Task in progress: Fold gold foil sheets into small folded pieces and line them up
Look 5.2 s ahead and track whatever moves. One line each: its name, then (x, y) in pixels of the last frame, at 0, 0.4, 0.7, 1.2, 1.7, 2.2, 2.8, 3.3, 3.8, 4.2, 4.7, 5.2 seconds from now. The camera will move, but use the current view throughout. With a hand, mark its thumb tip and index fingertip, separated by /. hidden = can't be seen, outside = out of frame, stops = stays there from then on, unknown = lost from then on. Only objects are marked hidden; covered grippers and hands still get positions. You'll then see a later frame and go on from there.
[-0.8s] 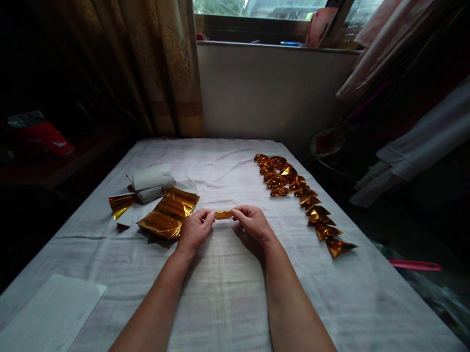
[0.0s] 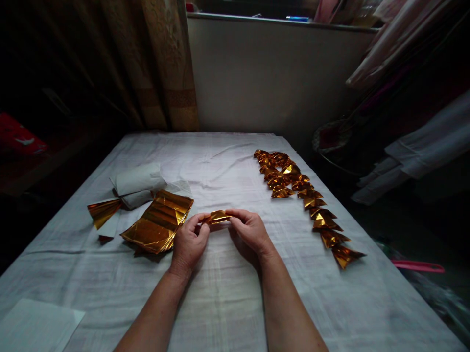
small folded gold foil piece: (217, 217) (217, 217) (217, 218) (217, 219) (216, 223) stops
left hand: (205, 224)/(210, 217) (208, 220)/(211, 217) (209, 219)/(212, 217) (206, 220)/(210, 221) (204, 219)/(208, 224) (207, 221)/(208, 231) (207, 222)/(209, 227) (206, 222)/(209, 227) (205, 225)/(204, 236) (209, 224)/(206, 237) (209, 224)/(208, 235) (208, 222)/(208, 233)
right hand: (230, 219)/(223, 213) (229, 217)/(222, 213) (228, 215)/(224, 212) (228, 215)/(223, 216) (227, 217)/(222, 220) (227, 216)/(222, 220) (227, 221)/(221, 224) (226, 224)/(219, 223) (229, 222)/(222, 223) (227, 223)/(221, 224) stops

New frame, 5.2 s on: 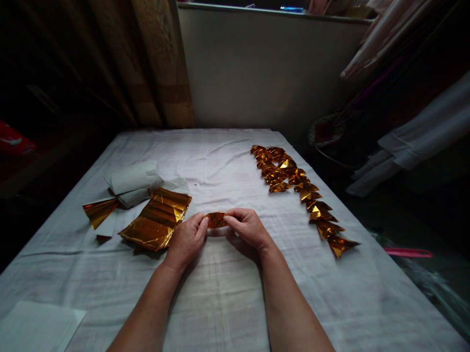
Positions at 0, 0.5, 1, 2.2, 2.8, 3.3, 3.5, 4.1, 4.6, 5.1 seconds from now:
small folded gold foil piece: (216, 220) (214, 216) (221, 211) (290, 198) (287, 197) stops
right hand: (224, 219)/(220, 223) (226, 214)/(223, 213) (235, 208)/(231, 207) (286, 209)/(281, 205) (283, 209)/(280, 207) (282, 208)/(282, 203) (281, 208)/(284, 201) (281, 207)/(282, 202) (266, 203)/(266, 194) (267, 203)/(266, 196)

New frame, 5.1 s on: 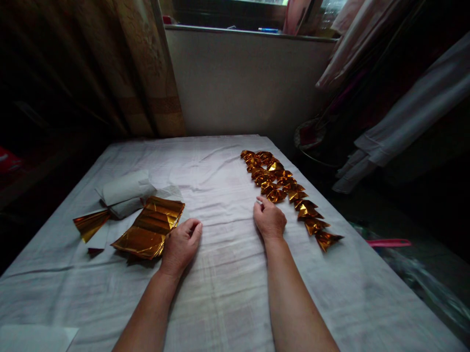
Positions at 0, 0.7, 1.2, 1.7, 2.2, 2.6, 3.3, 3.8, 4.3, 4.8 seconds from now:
gold foil sheet with white back: (144, 235) (132, 235) (138, 230) (142, 227) (191, 216) (205, 234) (208, 232) (214, 229) (212, 234) (208, 226)
left hand: (200, 224)/(201, 229) (179, 220)/(175, 210) (171, 234)/(162, 223) (168, 232)/(167, 239) (190, 222)/(191, 230) (191, 218)/(191, 226) (181, 238)/(194, 227) (196, 234)/(199, 235) (200, 232)/(203, 213) (193, 225)/(195, 226)
right hand: (259, 204)/(258, 197) (257, 205)/(255, 202) (256, 205)/(255, 202) (256, 205)/(255, 202) (249, 201)/(247, 200) (224, 217)/(222, 206) (229, 213)/(226, 206) (227, 212)/(224, 207) (216, 224)/(215, 216) (222, 219)/(219, 214)

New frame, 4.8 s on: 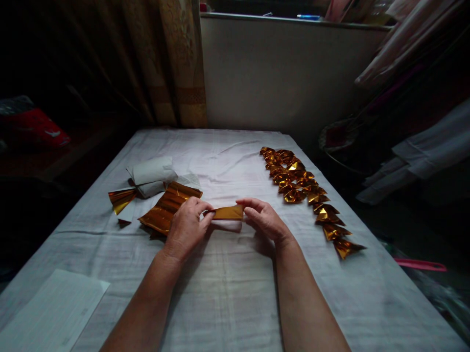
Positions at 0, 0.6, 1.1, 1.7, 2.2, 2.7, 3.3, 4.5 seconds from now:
left hand: (211, 212)/(213, 213) (216, 212)/(213, 216) (216, 212)/(214, 217) (215, 215)/(215, 206) (224, 221)/(225, 219) (228, 226)/(224, 221) (231, 227)/(224, 222) (215, 235)/(225, 219)
right hand: (241, 209)/(236, 205) (239, 206)/(239, 210) (239, 207)/(239, 210) (240, 211)/(238, 213) (241, 212)/(239, 210) (238, 223)/(236, 224) (235, 229)/(242, 229) (232, 234)/(236, 234)

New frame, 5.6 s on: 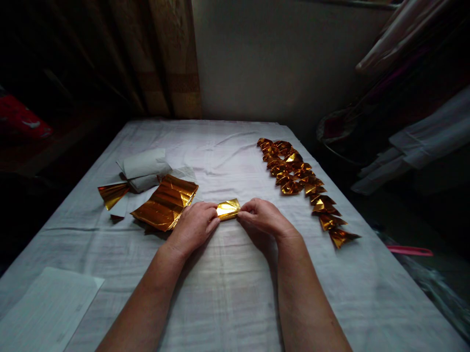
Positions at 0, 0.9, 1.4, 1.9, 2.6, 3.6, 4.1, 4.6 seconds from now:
left hand: (218, 219)/(218, 222) (218, 217)/(216, 219) (218, 217)/(215, 220) (217, 217)/(215, 220) (227, 214)/(219, 213) (216, 219)/(218, 219) (217, 220)/(217, 218) (212, 216)/(215, 214)
right hand: (241, 216)/(240, 219) (239, 209)/(242, 214) (229, 213)/(239, 207) (237, 212)/(242, 209) (240, 211)/(246, 211) (242, 210)/(244, 205) (239, 211)/(240, 209) (240, 210)/(239, 208)

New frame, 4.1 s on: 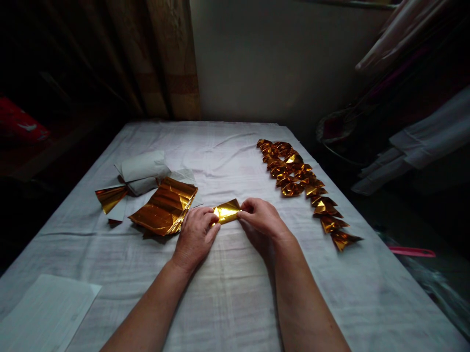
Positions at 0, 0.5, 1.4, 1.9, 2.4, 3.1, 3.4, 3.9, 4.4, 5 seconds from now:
gold foil sheet with white back: (226, 211) (224, 210) (222, 211) (222, 203) (217, 205) (219, 209) (216, 203) (220, 208) stops
left hand: (217, 223)/(217, 222) (212, 219)/(215, 217) (215, 221)/(218, 216) (225, 224)/(221, 207) (207, 213)/(213, 204) (205, 215)/(213, 211) (205, 216)/(214, 213) (214, 221)/(216, 222) (222, 229)/(223, 230) (216, 221)/(213, 223)
right hand: (240, 214)/(240, 212) (240, 213)/(239, 211) (237, 208)/(235, 211) (232, 204)/(230, 205) (222, 212)/(217, 201) (231, 208)/(224, 206) (232, 209)/(224, 209) (236, 221)/(225, 220) (239, 227)/(229, 225) (241, 214)/(242, 220)

